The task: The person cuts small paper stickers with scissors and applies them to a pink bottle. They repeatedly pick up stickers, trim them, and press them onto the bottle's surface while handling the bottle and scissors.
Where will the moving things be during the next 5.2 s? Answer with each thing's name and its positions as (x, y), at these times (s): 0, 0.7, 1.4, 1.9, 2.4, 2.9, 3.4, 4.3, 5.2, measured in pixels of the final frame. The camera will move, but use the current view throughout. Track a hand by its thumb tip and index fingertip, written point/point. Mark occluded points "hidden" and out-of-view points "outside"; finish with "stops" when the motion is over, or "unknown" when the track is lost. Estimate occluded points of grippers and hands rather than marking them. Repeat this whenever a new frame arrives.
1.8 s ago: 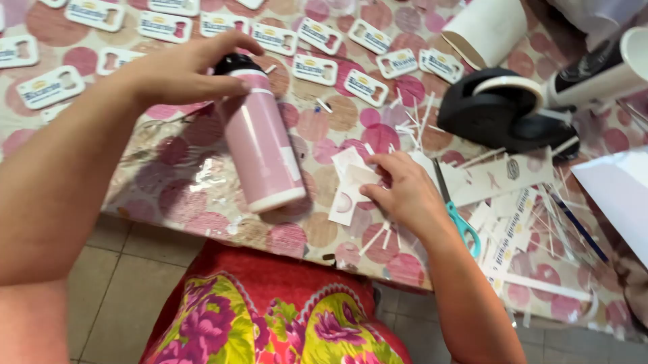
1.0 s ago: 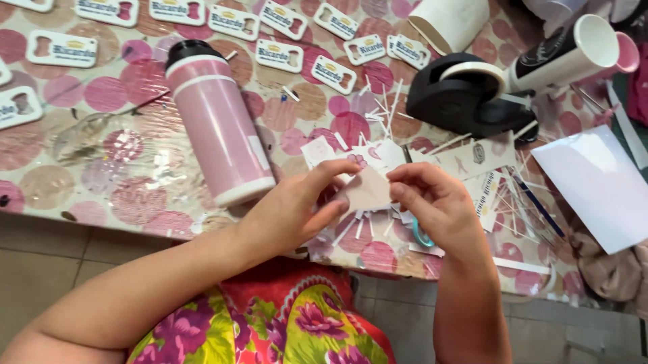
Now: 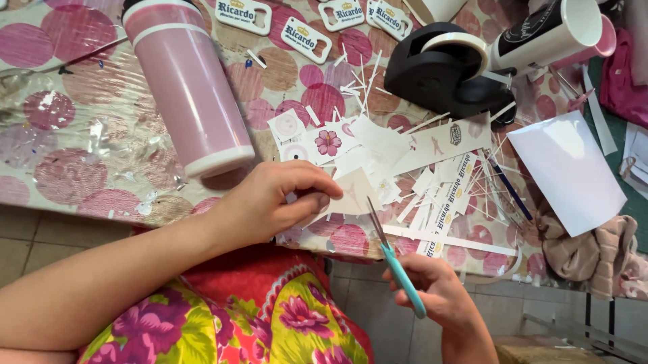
turquoise-handled scissors: (390, 255) (382, 245) (373, 252) (368, 253) (368, 254) (368, 255) (410, 254) (409, 244) (424, 237)
small white paper sticker: (351, 194) (354, 205) (351, 202) (346, 214) (343, 216) (346, 220) (376, 178) (385, 209) (387, 209)
left hand: (323, 201)/(339, 197) (322, 207)/(344, 206) (334, 200)/(347, 191) (319, 214)/(357, 199) (317, 217)/(356, 202) (320, 220)/(361, 204) (353, 190)/(370, 162) (364, 225)/(379, 210) (357, 222)/(381, 212)
right hand: (398, 299)/(388, 278) (381, 283)/(382, 280) (379, 292)/(377, 289) (371, 296)/(381, 296) (373, 297)/(381, 295) (370, 295)/(382, 298) (402, 288)/(399, 291) (400, 280)/(392, 281) (410, 272)/(390, 271)

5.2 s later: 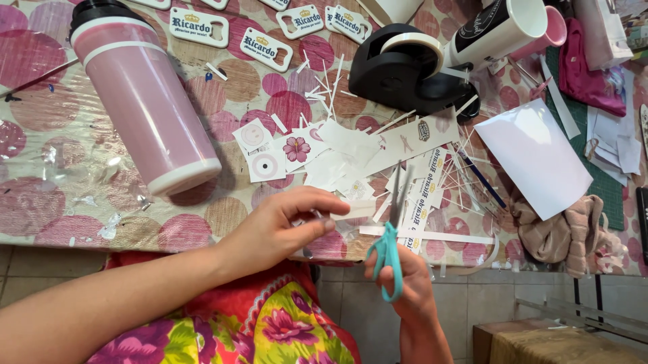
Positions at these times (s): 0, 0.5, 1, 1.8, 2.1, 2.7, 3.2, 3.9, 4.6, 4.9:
pink bottle with black neck: (146, 101) (146, 101) (146, 101) (146, 101) (146, 101) (146, 101) (146, 101) (62, 120) (9, 136) outside
turquoise-handled scissors: (391, 233) (402, 215) (403, 206) (339, 233) (348, 231) (296, 177) stops
small white paper sticker: (355, 208) (333, 217) (336, 223) (329, 185) (331, 186) (291, 260) (274, 222) (153, 118) (66, 142) (63, 143)
left hand: (328, 224)/(350, 211) (340, 221)/(338, 211) (332, 225)/(327, 227) (330, 191)/(325, 208) (332, 195)/(323, 208) (277, 274)/(289, 272) (163, 116)/(163, 102) (11, 84)/(23, 18) outside (7, 115)/outside
right hand: (385, 268)/(368, 270) (343, 242)/(365, 206) (356, 232)/(377, 206) (329, 265)/(320, 272) (332, 261)/(331, 269) (307, 251)/(283, 233) (277, 240)/(259, 221) (168, 131)/(150, 120) (74, 130)/(79, 102) (74, 133)/(87, 106)

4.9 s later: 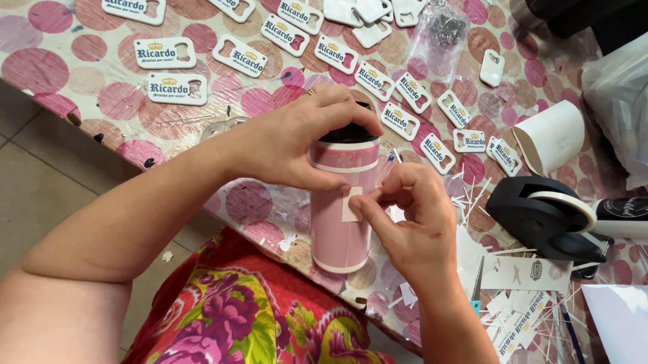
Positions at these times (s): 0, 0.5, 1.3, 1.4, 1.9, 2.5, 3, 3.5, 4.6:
pink bottle with black neck: (341, 197) (343, 199) (340, 180) (339, 178) (385, 164) (385, 164) (385, 164) (385, 164) (335, 173)
small white paper sticker: (351, 204) (351, 205) (352, 170) (378, 162) hidden hidden hidden hidden (382, 174)
short strip of tape: hidden hidden hidden hidden hidden (591, 235) (584, 239) (637, 274) (401, 155)
left hand: (346, 183)/(377, 136) (352, 191)/(377, 137) (337, 165)/(355, 108) (332, 162)/(347, 110) (421, 179)/(444, 132) (582, 218)/(574, 221) (568, 221)/(551, 225) (597, 215)/(627, 220) (335, 149)/(345, 104)
right hand: (357, 199)/(385, 193) (353, 197)/(386, 199) (351, 177)/(370, 159) (382, 171)/(395, 160) (487, 187)/(495, 177) (609, 242)/(606, 241) (599, 249)/(595, 249) (647, 288)/outside (382, 181)/(399, 150)

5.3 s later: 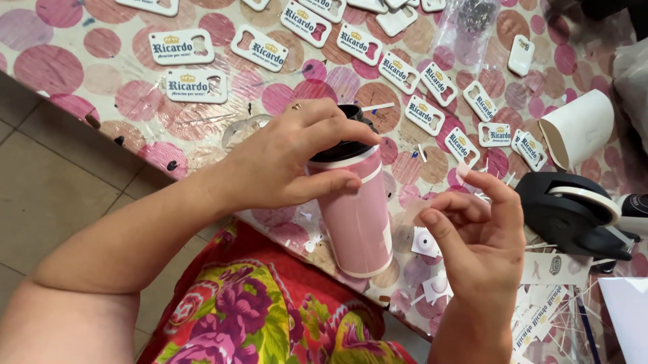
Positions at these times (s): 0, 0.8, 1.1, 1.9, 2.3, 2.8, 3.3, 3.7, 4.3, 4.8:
pink bottle with black neck: (354, 197) (349, 205) (352, 198) (358, 198) (358, 196) (340, 199) (334, 203) (331, 211) (330, 206) (331, 205)
small white paper sticker: (416, 211) (359, 220) (361, 219) (367, 216) (362, 212) (339, 240) (330, 249) (327, 258) (332, 246) (333, 243)
short strip of tape: (463, 170) (399, 182) (399, 182) (374, 217) (359, 217) (375, 265) (346, 292) (331, 314) (356, 292) (355, 276)
left hand: (357, 180)/(372, 141) (357, 183)/(373, 148) (357, 206)/(377, 148) (358, 202)/(382, 143) (356, 204)/(383, 142) (327, 233)/(326, 188) (312, 242)/(303, 196) (308, 255)/(294, 214) (313, 247)/(297, 203) (316, 246)/(297, 199)
right hand: (426, 213)/(465, 176) (364, 223)/(402, 187) (364, 220)/(406, 186) (387, 233)/(383, 207) (371, 228)/(382, 213) (350, 252)/(391, 271) (357, 311)/(361, 280) (339, 327)/(354, 302) (327, 269)/(367, 310) (332, 256)/(369, 298)

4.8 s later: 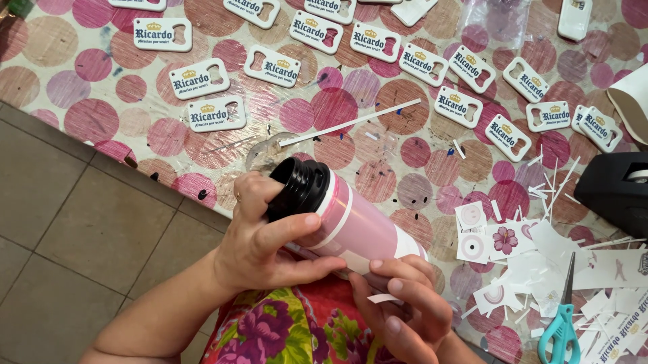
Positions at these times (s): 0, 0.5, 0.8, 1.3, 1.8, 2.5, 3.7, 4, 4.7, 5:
pink bottle with black neck: (350, 222) (347, 223) (347, 228) (349, 233) (351, 209) (347, 202) (372, 200) (371, 200) (400, 209) (399, 209)
small white paper sticker: (356, 263) (356, 264) (351, 276) (348, 283) (359, 249) (368, 230) (388, 203) (389, 196) hidden hidden
short strip of tape: (383, 298) (384, 302) (360, 327) (346, 339) (373, 292) (418, 238) (430, 198) (437, 190) (442, 169) (443, 169)
left hand: (342, 264)/(311, 221) (339, 260)/(312, 222) (333, 268)/(304, 236) (330, 274)/(292, 258) (343, 248)/(309, 214) (354, 233)/(339, 174) (379, 197)/(372, 121) (367, 159)/(368, 118) (416, 126)/(426, 68) (418, 132)/(427, 69)
right hand: (359, 273)/(396, 327) (360, 273)/(398, 325) (372, 327)/(383, 317) (353, 352)/(366, 319) (360, 270)/(383, 310) (376, 243)/(432, 267) (388, 226)/(452, 223) (395, 219)/(457, 215) (455, 182)/(486, 156) (454, 185)/(486, 155)

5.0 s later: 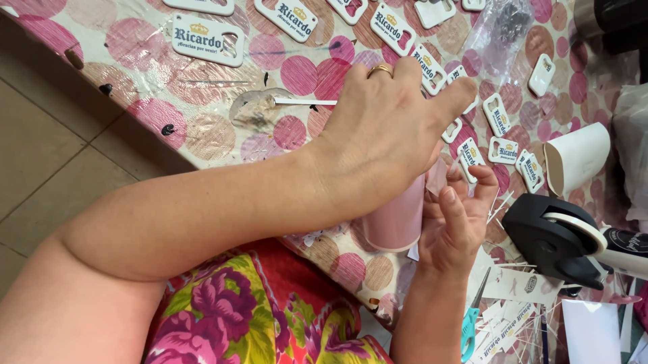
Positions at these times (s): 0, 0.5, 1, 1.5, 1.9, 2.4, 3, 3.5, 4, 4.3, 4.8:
pink bottle with black neck: (397, 204) (397, 214) (397, 216) (386, 177) (376, 176) (375, 176) (374, 177) (375, 178) (373, 182) (370, 180) (365, 175)
small white paper sticker: hidden hidden hidden (402, 180) (389, 196) (389, 195) (388, 197) (388, 200) (386, 202) (378, 208) (377, 208)
short strip of tape: (436, 177) (434, 180) (439, 179) (444, 178) (423, 191) (424, 194) (422, 197) (424, 204) (397, 223) (384, 213) hidden
left hand: (436, 136)/(470, 77) (449, 159)/(470, 84) (441, 146)/(458, 97) (399, 153)/(406, 100) (383, 182)/(385, 110) (376, 180)/(381, 112) (373, 184)/(378, 113) (373, 187)/(375, 118) (372, 189)/(374, 124) (371, 189)/(375, 128) (370, 186)/(375, 130)
right hand: (447, 194)/(475, 173) (440, 194)/(477, 175) (431, 194)/(476, 181) (396, 205)/(463, 199) (374, 212)/(444, 216) (372, 216)/(446, 220) (372, 215)/(443, 223) (371, 217)/(436, 231) (413, 225)/(409, 208) (397, 212)/(397, 191) (382, 207)/(390, 203)

